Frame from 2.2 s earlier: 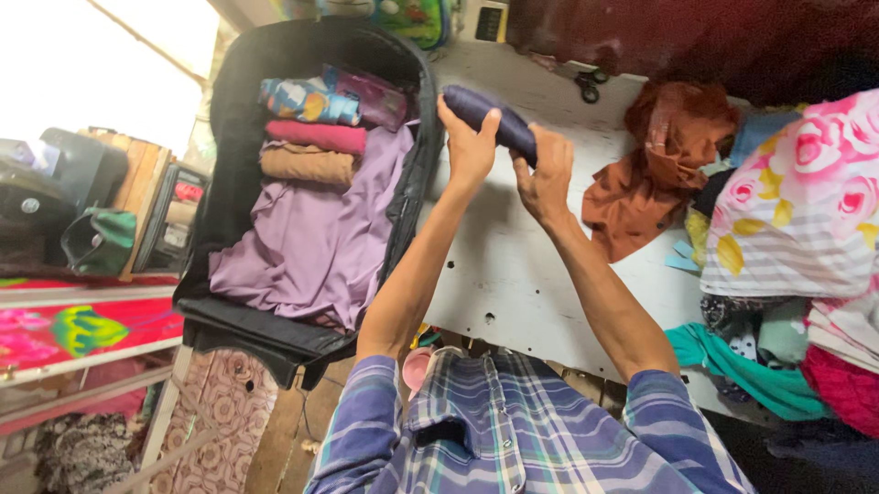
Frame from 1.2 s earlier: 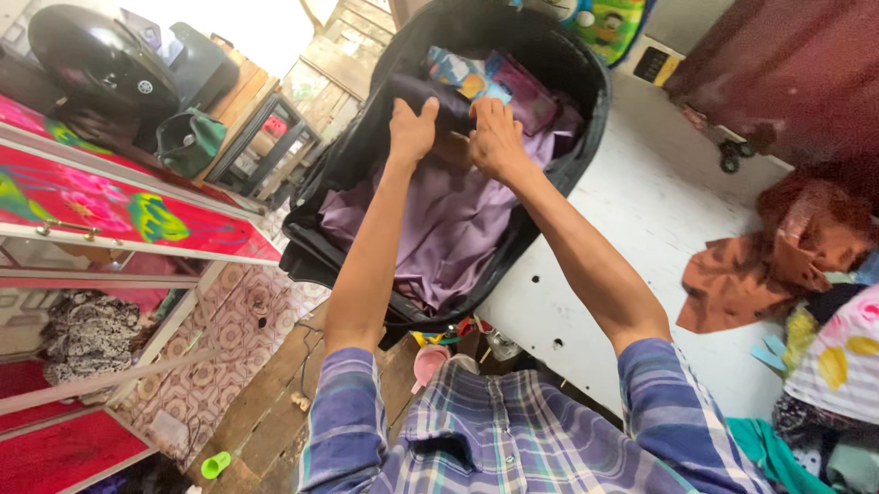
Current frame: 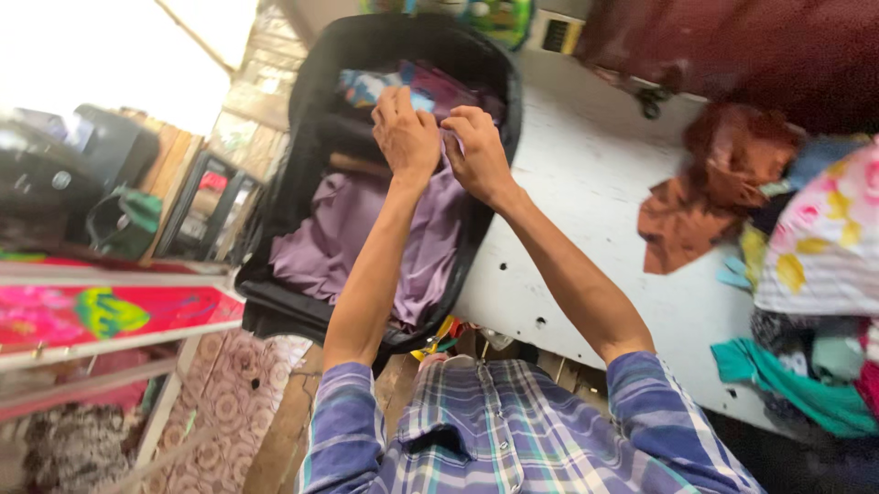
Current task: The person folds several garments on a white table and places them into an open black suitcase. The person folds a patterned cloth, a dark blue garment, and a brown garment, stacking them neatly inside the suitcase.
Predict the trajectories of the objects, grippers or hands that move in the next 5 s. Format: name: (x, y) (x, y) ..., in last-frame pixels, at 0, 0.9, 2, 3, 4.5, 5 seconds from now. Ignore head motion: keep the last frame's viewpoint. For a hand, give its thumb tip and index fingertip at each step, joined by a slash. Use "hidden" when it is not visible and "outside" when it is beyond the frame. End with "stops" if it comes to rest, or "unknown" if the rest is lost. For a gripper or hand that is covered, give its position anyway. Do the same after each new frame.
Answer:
rust-brown shirt: (714, 178) (721, 179) (668, 190) (637, 187) (617, 215) (621, 200)
left hand: (421, 114)/(409, 91) (699, 203)/(705, 174) (683, 209)/(664, 197) (629, 183)/(634, 179) (679, 166)/(703, 160) (627, 117)/(620, 119)
right hand: (447, 139)/(446, 125) (710, 217)/(726, 203) (700, 235)/(695, 223) (682, 199)/(680, 202) (695, 188)/(708, 147) (708, 178)/(729, 169)

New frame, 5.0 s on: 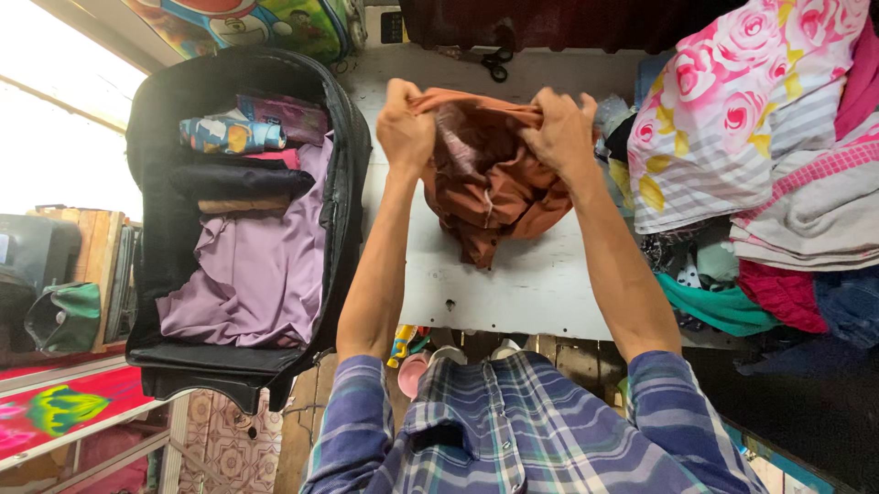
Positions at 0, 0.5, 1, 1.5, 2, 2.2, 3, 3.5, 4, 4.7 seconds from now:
rust-brown shirt: (492, 167) (493, 168) (488, 165) (492, 164) (500, 169) (499, 167) (507, 145) (478, 173) stops
left hand: (423, 94)/(415, 98) (439, 116)/(433, 108) (408, 108)/(399, 111) (454, 124)/(450, 120) (507, 171)/(489, 116) (481, 131)/(479, 122) (478, 150)/(464, 136) (429, 110)/(440, 103) (442, 169)/(434, 163) (459, 191)/(431, 174)
right hand: (529, 126)/(540, 113) (535, 105)/(539, 106) (566, 110)/(567, 96) (547, 105)/(544, 105) (534, 94)/(526, 97) (512, 108)/(519, 85) (564, 81)/(532, 80) (489, 158)/(528, 137) (516, 149)/(525, 153) (519, 159)/(524, 162)

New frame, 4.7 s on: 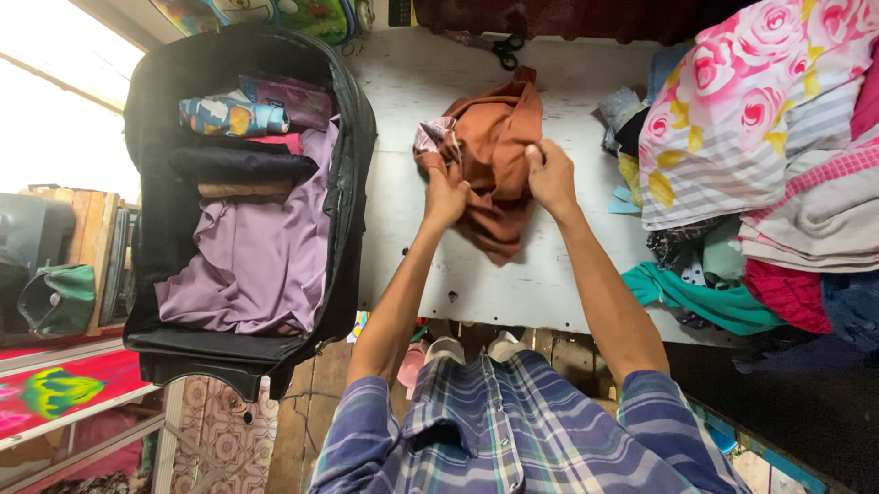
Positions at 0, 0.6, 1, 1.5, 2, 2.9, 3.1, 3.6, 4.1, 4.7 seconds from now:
rust-brown shirt: (490, 159) (477, 146) (482, 135) stops
left hand: (467, 179)/(439, 161) (428, 127)/(397, 105) (463, 180)/(432, 162) (441, 173)/(422, 159) (461, 172)/(453, 164) (475, 178)/(465, 172) (486, 178)/(476, 171) (477, 182)/(472, 177) stops
right hand: (530, 147)/(534, 151) (519, 124)/(551, 87) (487, 187)/(509, 171) (522, 158)/(523, 159) (503, 183)/(507, 184) (522, 174)/(527, 166) (506, 175)/(508, 169) (494, 182)/(495, 178) (489, 185)/(490, 178) (487, 186)/(489, 177)

